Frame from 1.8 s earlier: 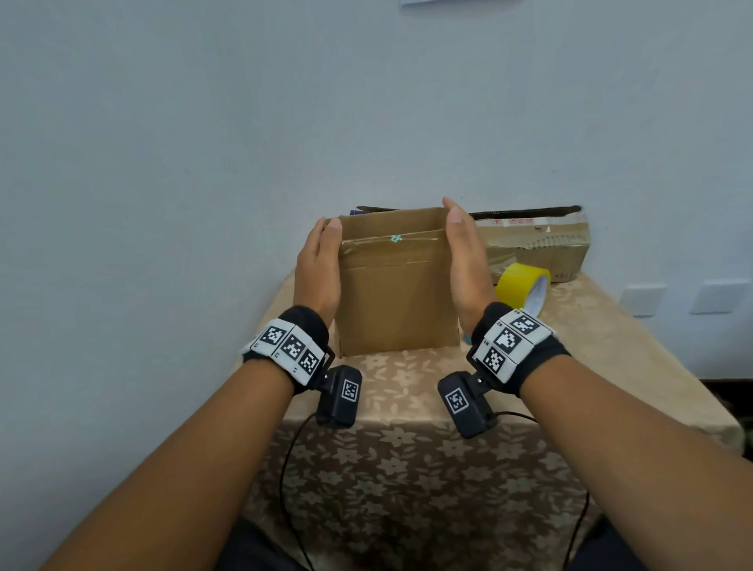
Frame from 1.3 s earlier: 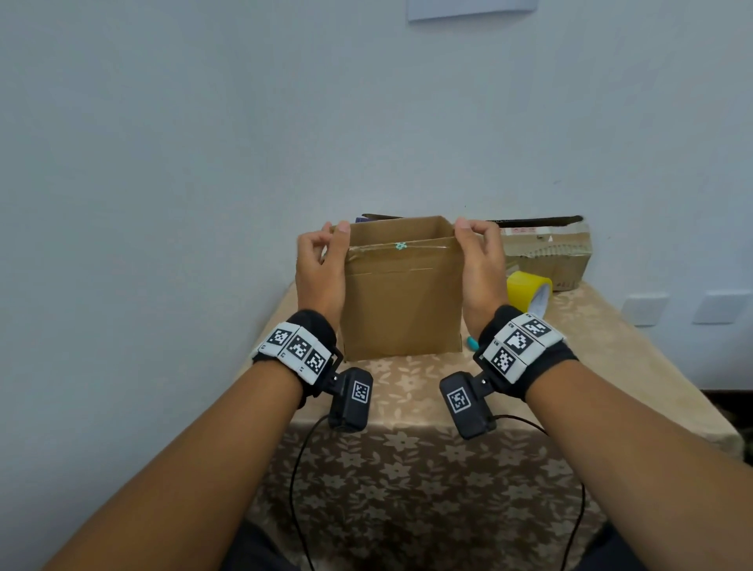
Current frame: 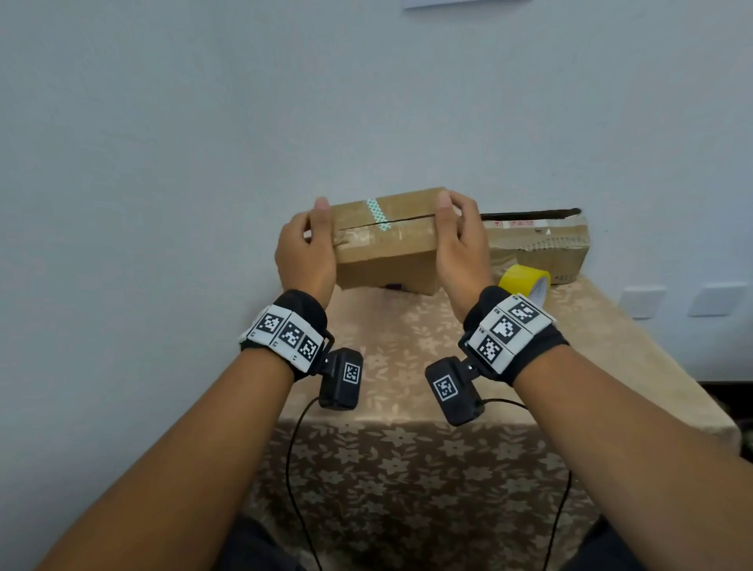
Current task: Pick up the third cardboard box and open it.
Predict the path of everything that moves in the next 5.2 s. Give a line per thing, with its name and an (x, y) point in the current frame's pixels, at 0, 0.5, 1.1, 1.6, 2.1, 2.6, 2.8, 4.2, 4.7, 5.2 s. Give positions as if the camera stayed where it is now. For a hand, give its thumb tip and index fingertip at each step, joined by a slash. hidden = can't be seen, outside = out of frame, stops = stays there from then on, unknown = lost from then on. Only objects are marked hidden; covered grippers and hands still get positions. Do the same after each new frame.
plain brown cardboard box: (387, 241) (382, 256) (378, 287) (386, 299) stops
left hand: (316, 197)/(330, 222) (320, 233)/(326, 236) (333, 302)/(349, 271) (337, 252)/(354, 256) (314, 228)/(368, 246) (335, 254)/(340, 234) (344, 251)/(341, 242) (334, 249)/(355, 248) (339, 246)/(360, 245) (348, 244)/(367, 243)
right hand: (445, 197)/(437, 197) (431, 241)/(431, 221) (409, 290)/(425, 243) (418, 251)/(433, 237) (431, 250)/(439, 227) (435, 251)/(437, 222) (430, 251)/(433, 235) (431, 249)/(415, 244) (440, 250)/(409, 246) (436, 247)/(414, 239)

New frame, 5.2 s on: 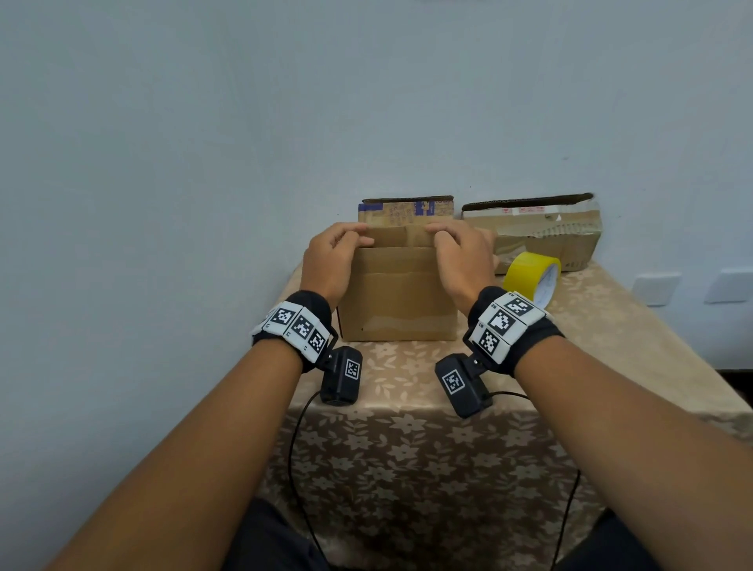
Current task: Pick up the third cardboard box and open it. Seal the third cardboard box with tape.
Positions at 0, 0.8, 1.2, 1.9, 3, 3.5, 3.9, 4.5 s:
plain brown cardboard box: (397, 288) (399, 296) (394, 286) (396, 287) (392, 272) (386, 277) (392, 274) (392, 274)
yellow tape roll: (532, 279) (532, 279) (532, 279) (532, 279) (525, 287) (501, 264) (482, 260) (487, 275)
left hand: (355, 233)/(373, 231) (359, 244)/(349, 244) (357, 239)/(352, 241) (359, 211)/(364, 208) (445, 268)/(441, 215) (467, 251)/(455, 225) (458, 241)/(456, 242) (448, 218)/(448, 223)
right hand: (443, 234)/(421, 227) (440, 240)/(440, 243) (431, 236)/(426, 239) (477, 215)/(462, 206) (519, 241)/(539, 238) (472, 273)/(487, 228) (458, 279)/(462, 228) (468, 261)/(471, 243)

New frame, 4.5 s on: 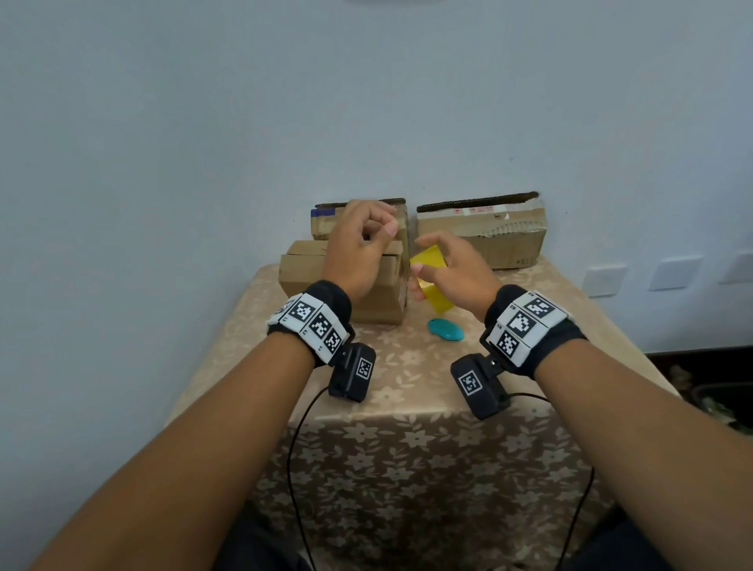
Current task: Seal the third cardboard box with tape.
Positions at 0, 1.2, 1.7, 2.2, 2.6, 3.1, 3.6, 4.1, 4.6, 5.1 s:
plain brown cardboard box: (342, 281) (342, 281) (342, 281) (342, 281) (342, 281) (342, 281) (327, 296) stops
yellow tape roll: (433, 278) (464, 293) (464, 286) (453, 276) (466, 280) (475, 286) (480, 288) (472, 276) (463, 275) (456, 274)
small teal box cutter: (446, 330) (446, 330) (446, 330) (446, 330) (446, 330) (446, 330) (446, 330) (443, 328) (415, 253) (412, 259)
left hand: (391, 223)/(391, 228) (417, 219)/(410, 223) (412, 218)/(404, 225) (414, 211)/(408, 229) (407, 199)/(400, 213) (411, 189)/(405, 179) (457, 304)/(458, 308) (443, 331)/(446, 313) (425, 245)/(432, 251) (411, 260)/(423, 253)
right hand: (415, 264)/(418, 246) (434, 274)/(436, 278) (434, 269)/(438, 272) (421, 260)/(424, 264) (437, 264)/(443, 269) (448, 258)/(451, 267) (472, 272)/(455, 256) (468, 270)/(451, 246) (458, 269)/(446, 243) (451, 269)/(439, 242)

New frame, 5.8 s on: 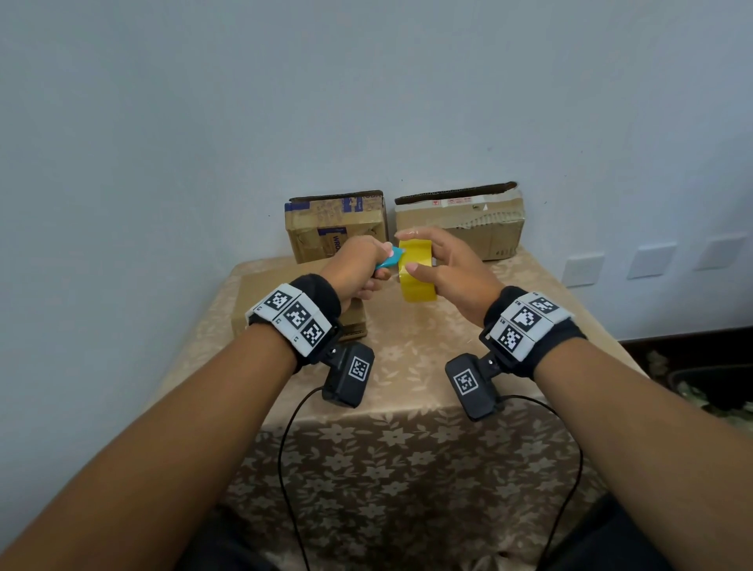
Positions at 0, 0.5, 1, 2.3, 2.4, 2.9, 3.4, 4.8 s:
yellow tape roll: (418, 271) (416, 275) (432, 271) (410, 292) (415, 294) (416, 294) stops
small teal box cutter: (389, 258) (384, 255) (399, 293) stops
left hand: (390, 246)/(396, 262) (381, 245)/(384, 261) (382, 257)/(385, 256) (375, 210)/(382, 216) (388, 219)/(386, 219) (380, 220)/(379, 214) (377, 229)/(364, 212) (371, 222)/(357, 194)
right hand: (405, 266)/(396, 237) (403, 270)/(392, 242) (422, 248)/(418, 246) (406, 300)/(394, 263) (406, 297)/(397, 262) (403, 285)/(398, 263) (405, 265)/(402, 279) (398, 271)/(389, 245)

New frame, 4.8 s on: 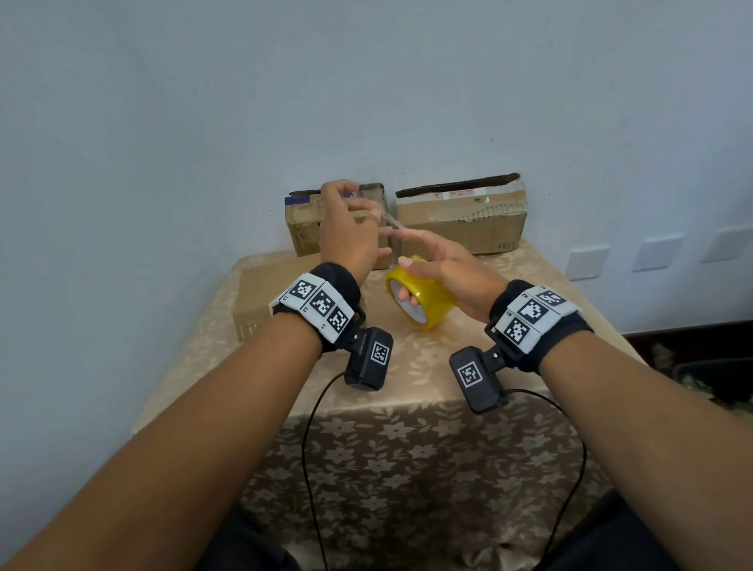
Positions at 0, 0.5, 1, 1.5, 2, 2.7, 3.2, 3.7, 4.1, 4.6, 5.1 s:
yellow tape roll: (420, 292) (429, 277) (432, 273) (441, 281) (431, 272) (427, 282) (427, 280) (432, 273) (430, 273) (429, 273) (417, 266)
left hand: (371, 216)/(356, 187) (416, 248)/(400, 178) (409, 247)/(399, 181) (399, 235)/(372, 185) (389, 221)/(368, 188) (367, 204)/(353, 193) (350, 202)/(318, 168) (356, 233)/(348, 213) (352, 264)/(346, 233) (350, 262)/(343, 229) (391, 224)/(393, 220)
right hand: (399, 264)/(389, 238) (400, 276)/(428, 210) (403, 267)/(425, 214) (429, 247)/(429, 248) (426, 249)/(422, 229) (408, 254)/(402, 256) (421, 247)/(411, 233) (428, 247)/(422, 223) (425, 248)/(421, 223) (424, 249)/(420, 223) (409, 273)/(416, 216)

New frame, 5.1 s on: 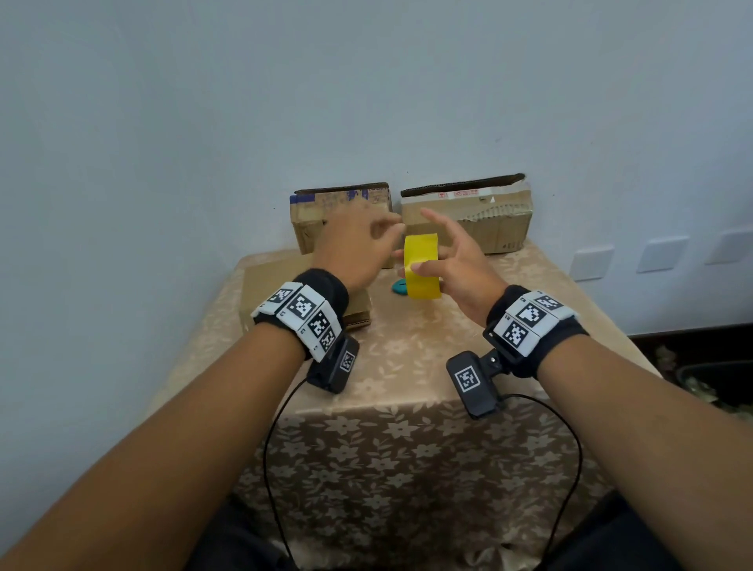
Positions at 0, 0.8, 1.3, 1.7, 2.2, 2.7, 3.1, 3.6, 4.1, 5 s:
yellow tape roll: (422, 266) (420, 261) (414, 265) (414, 267) (413, 277) (412, 271) (415, 273) (415, 279) (416, 284) (429, 268)
left hand: (398, 223)/(399, 220) (428, 245)/(427, 237) (422, 244)/(419, 245) (419, 245)/(421, 241) (415, 243)/(411, 253) (417, 242)/(417, 246) (414, 241)/(411, 247) (407, 242)/(407, 245) (417, 220)/(416, 218) (422, 257)/(427, 245)
right hand: (415, 272)/(422, 215) (409, 284)/(420, 205) (412, 291)/(417, 209) (408, 289)/(421, 208) (404, 294)/(409, 217) (405, 290)/(418, 209) (406, 289)/(417, 214) (406, 288)/(398, 235) (405, 267)/(399, 259) (419, 264)/(426, 218)

